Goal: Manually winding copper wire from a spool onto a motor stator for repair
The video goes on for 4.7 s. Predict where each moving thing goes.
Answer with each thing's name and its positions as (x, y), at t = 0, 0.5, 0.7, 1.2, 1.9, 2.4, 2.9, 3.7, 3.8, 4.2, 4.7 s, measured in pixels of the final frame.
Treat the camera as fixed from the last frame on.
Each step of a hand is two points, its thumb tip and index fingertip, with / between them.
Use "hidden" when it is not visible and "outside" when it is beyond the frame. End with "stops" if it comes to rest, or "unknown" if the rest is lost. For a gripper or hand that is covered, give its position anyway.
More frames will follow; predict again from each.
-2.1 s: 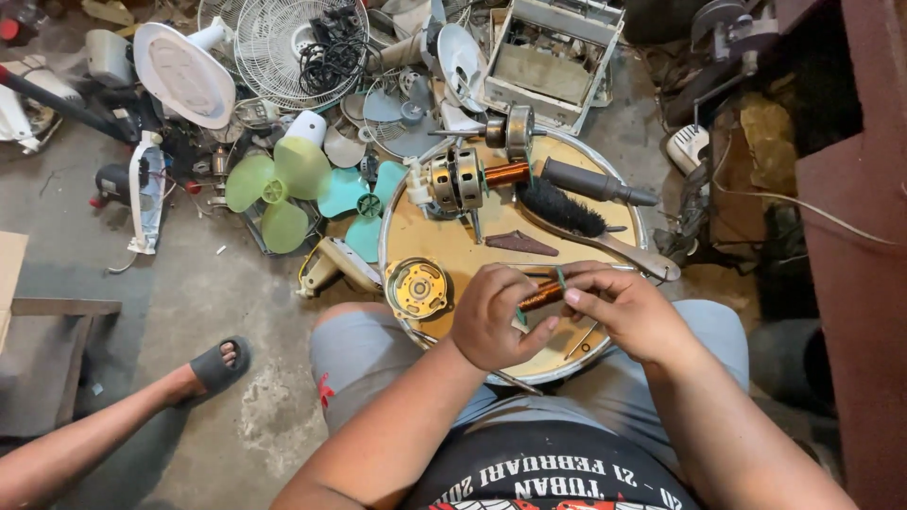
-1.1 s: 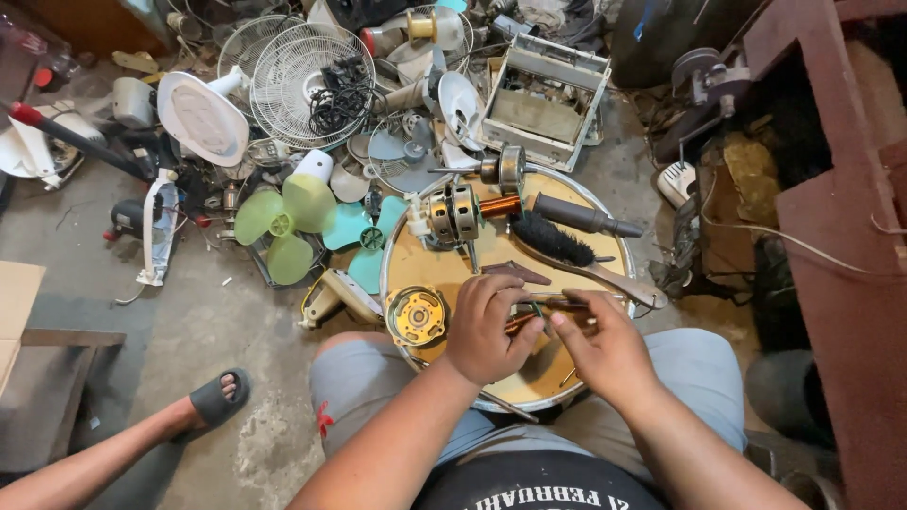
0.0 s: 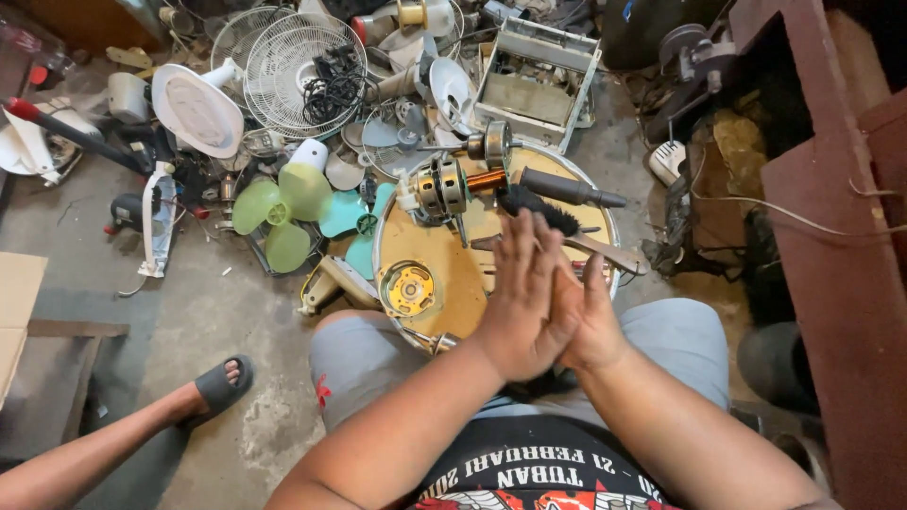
green spool of copper wire: (507, 298) (511, 300) (511, 299) (526, 303) (516, 307) (511, 310) (519, 312) (519, 306) (518, 304) (525, 315) (521, 311)
left hand: (584, 319)/(563, 235) (515, 330)/(504, 290) (506, 319)/(504, 290) (521, 320)/(512, 284) (513, 314)/(500, 292) (511, 311)/(498, 293) (511, 310)/(500, 292) (518, 301)/(512, 296) (517, 303)/(512, 295) (515, 317)/(513, 298) (525, 328)/(515, 299)
right hand: (601, 254)/(531, 214) (530, 306)/(531, 271) (525, 311)/(525, 276) (544, 302)/(537, 273) (536, 322)/(533, 273) (526, 332)/(529, 278) (534, 326)/(528, 287) (537, 311)/(534, 274) (547, 299)/(538, 269) (539, 317)/(535, 282) (542, 310)/(543, 270)

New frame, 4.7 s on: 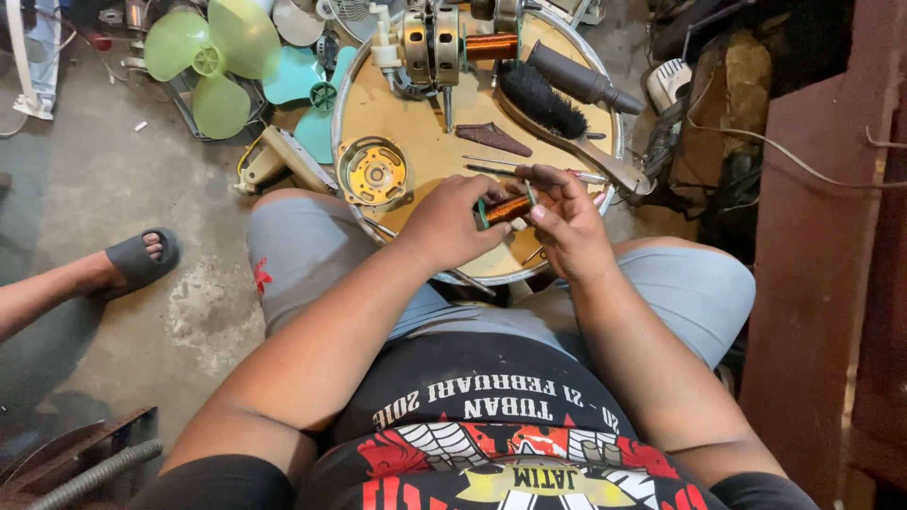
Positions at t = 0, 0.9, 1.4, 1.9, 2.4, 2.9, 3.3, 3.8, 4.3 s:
left hand: (507, 229)/(501, 196) (505, 226)/(499, 191) (506, 219)/(501, 193) (503, 212)/(496, 193) (502, 206)/(495, 190) (503, 206)/(497, 191) (504, 208)/(500, 193) (502, 213)/(499, 194) (501, 219)/(500, 194)
right hand: (531, 211)/(537, 166) (529, 205)/(523, 177) (519, 207)/(517, 179) (516, 205)/(517, 177) (511, 214)/(515, 178) (512, 211)/(516, 178) (515, 210)/(520, 176) stops

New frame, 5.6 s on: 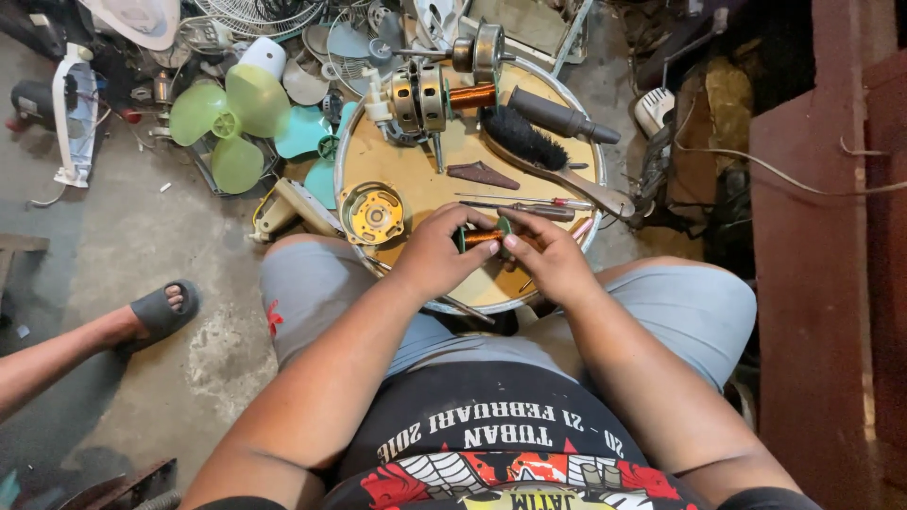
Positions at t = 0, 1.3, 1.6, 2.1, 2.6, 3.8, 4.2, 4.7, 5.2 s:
green spool of copper wire: (483, 237) (484, 239) (482, 237) (480, 234) (477, 225) (444, 204) (462, 202) (464, 230) (441, 206)
left hand: (492, 245)/(488, 224) (492, 250)/(491, 227) (494, 248)/(491, 224) (495, 245)/(489, 218) (488, 231)/(481, 211) (444, 208)/(421, 209) (467, 207)/(448, 196) (449, 209)/(458, 208) (411, 195)/(427, 200)
right hand: (509, 241)/(508, 211) (502, 260)/(506, 213) (512, 237)/(507, 210) (496, 248)/(503, 207) (493, 242)/(495, 194) (483, 240)/(476, 186) (497, 222)/(491, 215) (488, 200)/(479, 194) (477, 237)/(468, 227)

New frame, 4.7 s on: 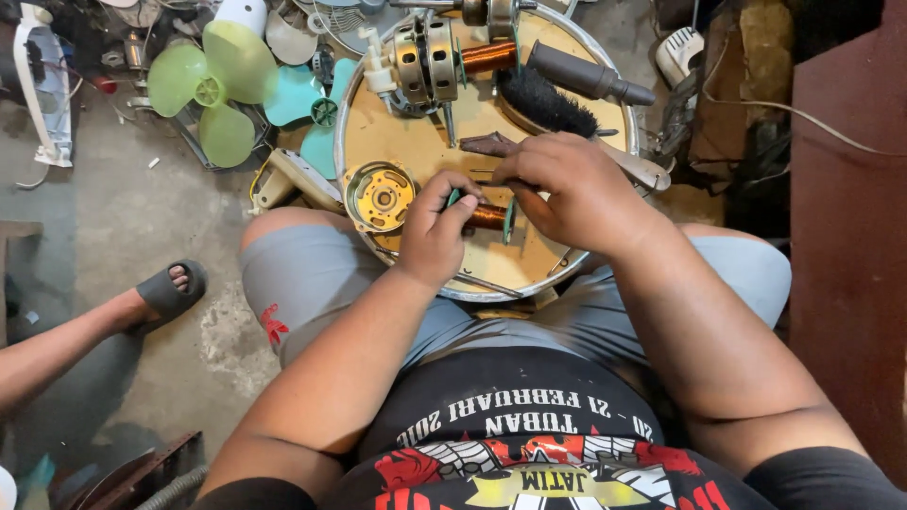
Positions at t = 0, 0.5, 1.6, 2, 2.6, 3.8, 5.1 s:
green spool of copper wire: (483, 215) (456, 191) (467, 188) (492, 218) (478, 192) (488, 201) (481, 193)
left hand: (466, 193)/(475, 191) (424, 180)/(441, 183) (458, 172)/(441, 177) (494, 192)/(482, 184) (489, 184)/(459, 177) (503, 202)/(479, 186) (498, 199)/(462, 180)
right hand: (512, 185)/(503, 180) (499, 225)/(489, 214) (504, 232)/(505, 217) (515, 195)/(523, 184) (508, 223)/(518, 214) (514, 218)/(531, 213) (509, 247)/(517, 237)

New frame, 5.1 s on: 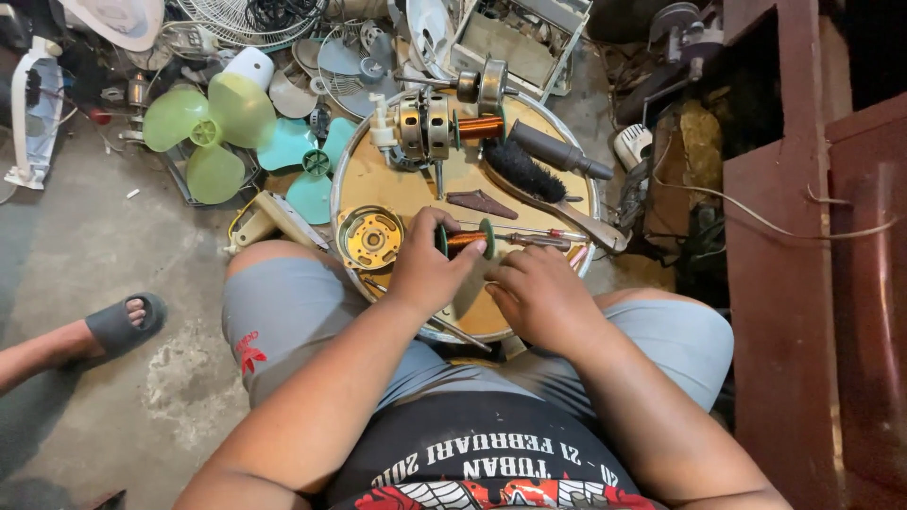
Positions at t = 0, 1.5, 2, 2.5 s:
green spool of copper wire: (465, 241) (479, 254) (477, 264) (475, 240)
left hand: (480, 247)/(449, 228) (476, 262)/(470, 241) (463, 261)/(467, 249) (474, 243)/(456, 229)
right hand: (488, 291)/(496, 282) (500, 278)/(514, 273) (503, 247)/(509, 257) (494, 271)/(495, 262)

